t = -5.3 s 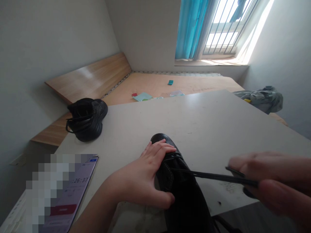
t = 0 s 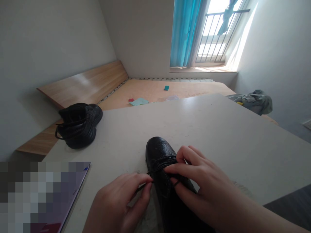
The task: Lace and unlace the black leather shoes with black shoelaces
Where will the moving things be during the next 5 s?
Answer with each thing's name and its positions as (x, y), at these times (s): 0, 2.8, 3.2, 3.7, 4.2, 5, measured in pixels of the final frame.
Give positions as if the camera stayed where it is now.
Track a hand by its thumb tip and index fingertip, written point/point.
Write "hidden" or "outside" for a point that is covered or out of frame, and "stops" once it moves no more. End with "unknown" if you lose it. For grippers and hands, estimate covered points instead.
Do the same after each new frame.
black leather shoe: (169, 189) (180, 191) (184, 199) (160, 186) stops
black shoelace: (163, 168) (209, 193) (159, 138) (170, 127) (166, 138) (155, 134)
left hand: (147, 185)/(152, 183) (161, 186)/(168, 175) (170, 177)/(170, 158) (177, 138)/(178, 156) (177, 133)/(168, 155) (155, 129)/(154, 145)
right hand: (176, 178)/(163, 177) (298, 140)/(255, 150) (152, 83)/(166, 89) (162, 70)/(161, 84) (163, 138)/(165, 142) (162, 132)/(167, 142)

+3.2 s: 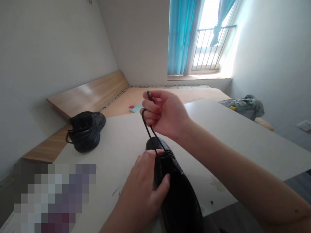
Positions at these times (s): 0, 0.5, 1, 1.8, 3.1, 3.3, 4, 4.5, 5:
black leather shoe: (176, 189) (158, 178) stops
black shoelace: (153, 137) (161, 129) (160, 139) (151, 135) (149, 140) (147, 144) (145, 139) (146, 136) (149, 154)
left hand: (163, 171)/(164, 155) (168, 138)/(169, 153) (167, 133)/(161, 151) (151, 131)/(150, 144) (149, 128)/(154, 140) (148, 129)/(154, 134) (140, 130)/(146, 120) (140, 131)/(148, 130) (125, 157)/(115, 171)
right hand: (147, 97)/(157, 101) (154, 88)/(153, 98) (159, 140)/(161, 143) (157, 134)/(162, 143) (146, 134)/(161, 141) (151, 149)/(160, 153) (138, 129)/(138, 139) (153, 111)/(154, 116) (157, 132)/(163, 141)

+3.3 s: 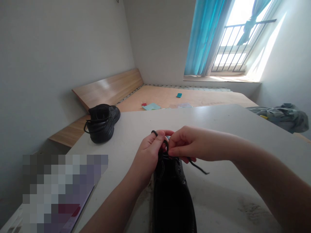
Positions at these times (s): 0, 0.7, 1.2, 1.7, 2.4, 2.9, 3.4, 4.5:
black shoelace: (166, 146) (165, 141) (166, 138) (167, 159) (170, 156) (174, 156) (178, 153) (178, 155)
left hand: (169, 130)/(174, 136) (160, 129)/(167, 119) (161, 131)/(168, 131) (140, 157)/(129, 170) (164, 160)/(154, 173) (168, 160)/(157, 174) (164, 147)/(166, 159) (177, 152)/(175, 155)
right hand: (171, 154)/(182, 161) (158, 128)/(157, 140) (177, 110)/(179, 116) (179, 135)/(184, 145) (178, 158)/(186, 165) (186, 156)/(195, 162) (196, 143)/(196, 160) (182, 165)/(190, 164)

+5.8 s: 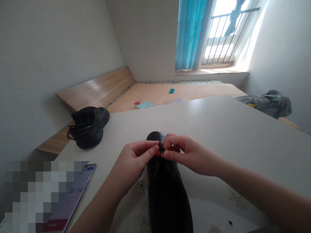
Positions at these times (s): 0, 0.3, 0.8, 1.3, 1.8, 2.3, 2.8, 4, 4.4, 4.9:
left hand: (162, 148)/(163, 147) (162, 152)/(164, 145) (163, 147)/(163, 158) (164, 147)/(164, 158) (163, 146)/(165, 152) (162, 151)/(164, 150) (157, 151)/(166, 149) (152, 159)/(150, 162) (154, 151)/(148, 162) (152, 155)/(148, 165)
right hand: (159, 156)/(169, 156) (163, 152)/(169, 157) (161, 151)/(164, 153) (169, 148)/(168, 150) (171, 152)/(171, 154) (166, 157)/(167, 158) (162, 153)/(164, 155) (166, 144)/(168, 148) (166, 156)/(176, 160) (172, 148)/(184, 151)

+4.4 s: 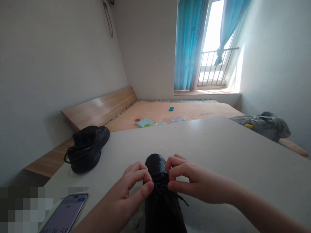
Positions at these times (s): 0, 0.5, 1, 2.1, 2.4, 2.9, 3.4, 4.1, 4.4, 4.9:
black leather shoe: (163, 199) (163, 199) (163, 199) (217, 172) (255, 137) (255, 137) (254, 136) (252, 144) stops
black shoelace: (162, 181) (162, 180) (162, 183) (207, 140) (254, 123) hidden hidden hidden hidden hidden
black leather shoe: (88, 153) (88, 153) (88, 153) (88, 153) (88, 153) (88, 153) (90, 151) (147, 174) (157, 188) (158, 218)
black shoelace: (75, 154) (75, 154) (75, 154) (75, 154) (75, 154) (75, 154) (106, 163) (161, 180) (169, 173) (179, 189)
black insole: (85, 135) (85, 135) (85, 135) (85, 135) (85, 135) (85, 135) (83, 136) (146, 159) (156, 169) (162, 183)
left hand: (154, 182)/(147, 195) (151, 185)/(146, 198) (152, 187)/(149, 198) (164, 194)/(170, 199) unknown
right hand: (166, 189)/(177, 193) (173, 178)/(186, 181) (172, 181)/(185, 181) (228, 184)/(237, 180) (268, 140)/(274, 138) unknown

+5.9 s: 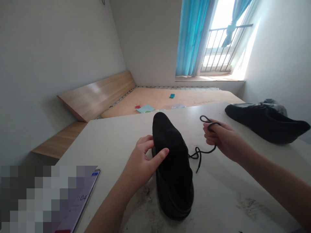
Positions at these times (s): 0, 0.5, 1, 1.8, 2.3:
black shoelace: (208, 142) (201, 161) (204, 156) stops
black insole: (172, 157) (171, 150) (179, 157) (194, 171) (188, 167)
left hand: (167, 148)/(168, 147) (159, 142)/(162, 143) unknown
right hand: (203, 125)/(210, 130) (197, 153)/(186, 156) (196, 133)/(184, 135) (183, 145)/(196, 160) (176, 169)/(177, 137)

